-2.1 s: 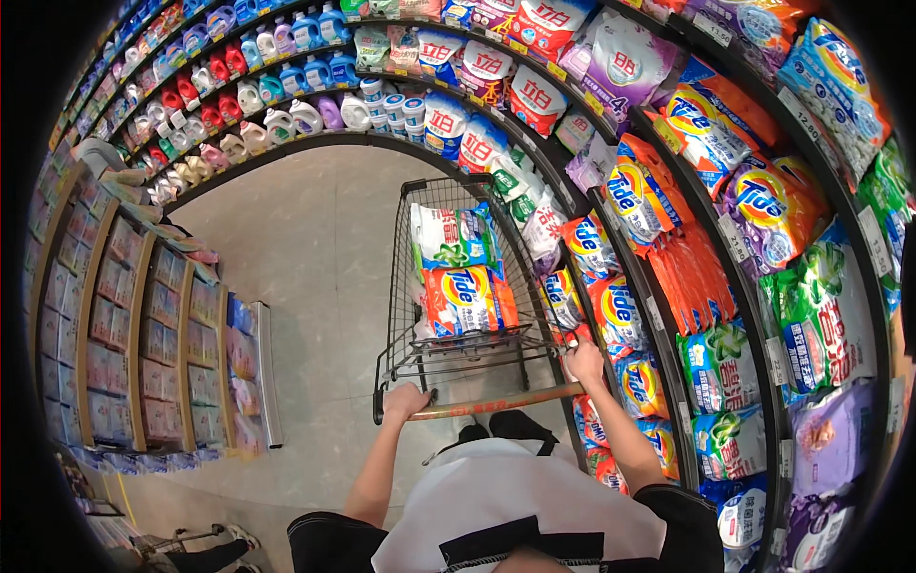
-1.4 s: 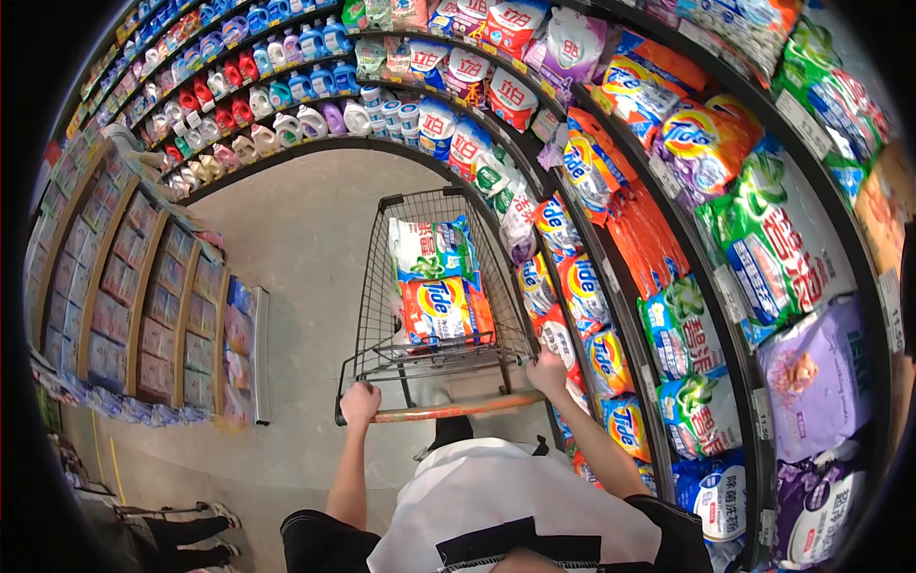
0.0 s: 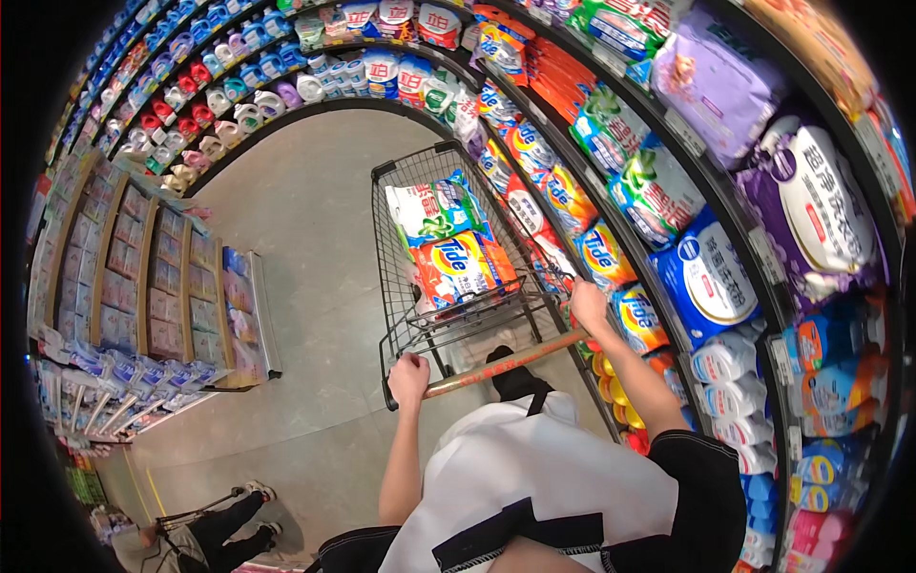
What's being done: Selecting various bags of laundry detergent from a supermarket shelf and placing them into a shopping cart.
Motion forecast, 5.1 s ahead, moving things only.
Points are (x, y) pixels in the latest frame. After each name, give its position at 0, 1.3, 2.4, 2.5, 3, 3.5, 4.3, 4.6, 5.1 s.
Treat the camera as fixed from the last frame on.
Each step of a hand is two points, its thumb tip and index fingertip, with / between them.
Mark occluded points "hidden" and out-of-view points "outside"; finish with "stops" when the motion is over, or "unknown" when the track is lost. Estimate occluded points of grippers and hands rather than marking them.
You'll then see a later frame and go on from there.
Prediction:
black wire shopping cart: (455, 265) (491, 301) (489, 305) (486, 304) (452, 336) (452, 336) (486, 308) (481, 297) (482, 296)
blue spouted laundry detergent pouch: (707, 281) (697, 282) (713, 282) (711, 285) (586, 339) (590, 334) (450, 285) (439, 274) (464, 264)
left hand: (419, 358)/(416, 361) (430, 414)/(424, 410) (432, 408)/(426, 403) (433, 405)/(427, 400) (529, 450)/(535, 383) (546, 421)/(554, 375) (467, 303)/(458, 296) (455, 276)/(449, 274) (495, 269)/(476, 275)
right hand: (575, 283)/(578, 284) (738, 299)/(748, 304) (737, 301)/(742, 284) (760, 311)/(762, 291) (684, 297)/(663, 282) (675, 288)/(662, 266) (596, 367)/(604, 354) (604, 367)/(611, 363) (608, 371)/(618, 369)

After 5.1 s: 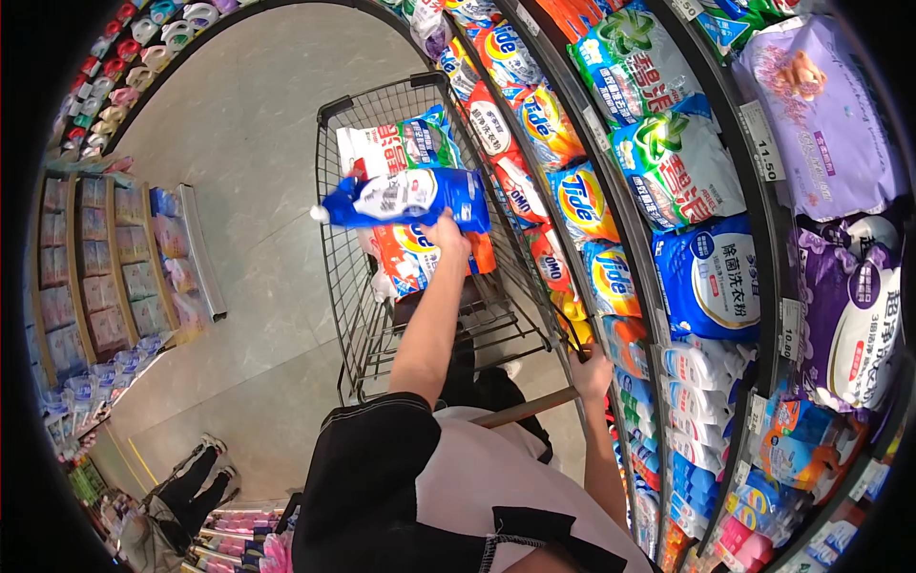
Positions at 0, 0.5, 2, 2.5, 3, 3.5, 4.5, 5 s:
black wire shopping cart: (429, 251) (431, 252) (431, 274) (426, 283) (421, 297) (430, 316) (471, 365) (491, 385)
blue spouted laundry detergent pouch: (408, 199) (427, 242) (431, 257) stops
left hand: (446, 211)/(422, 215) (468, 256)/(477, 248) unknown
right hand: (574, 352)/(584, 349) (575, 354)/(588, 351) (554, 342)/(550, 327) (557, 352)/(551, 340) (559, 356)/(556, 343) (557, 387)/(565, 372) (577, 434)/(581, 425) (600, 447)/(605, 439)

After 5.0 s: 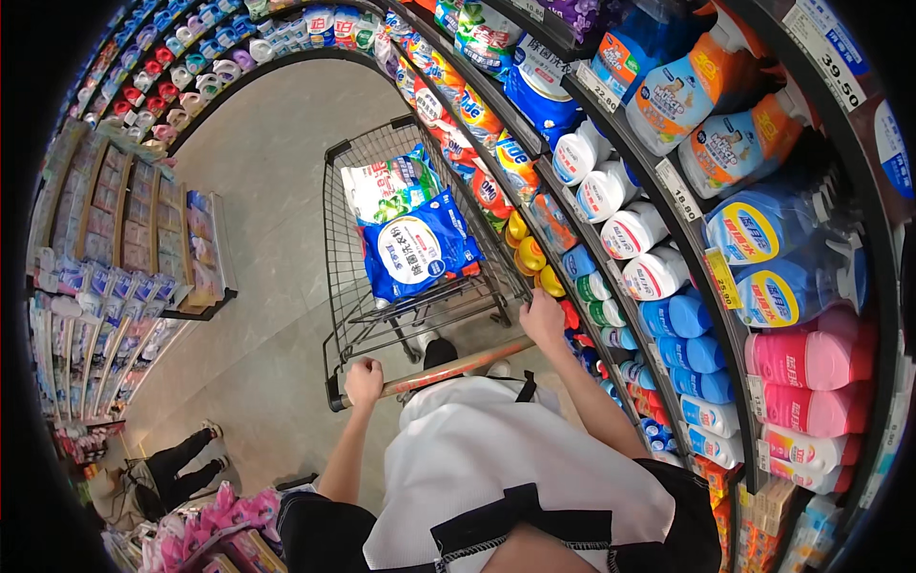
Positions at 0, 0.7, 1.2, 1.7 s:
black wire shopping cart: (409, 251) (394, 220) (378, 189) (358, 163)
left hand: (375, 364)/(376, 366) (367, 331)/(362, 336) (369, 289)/(361, 301) (347, 252)/(346, 258)
right hand: (528, 302)/(535, 297) (511, 265)/(516, 263) (495, 210)/(504, 212) (473, 174)/(481, 174)

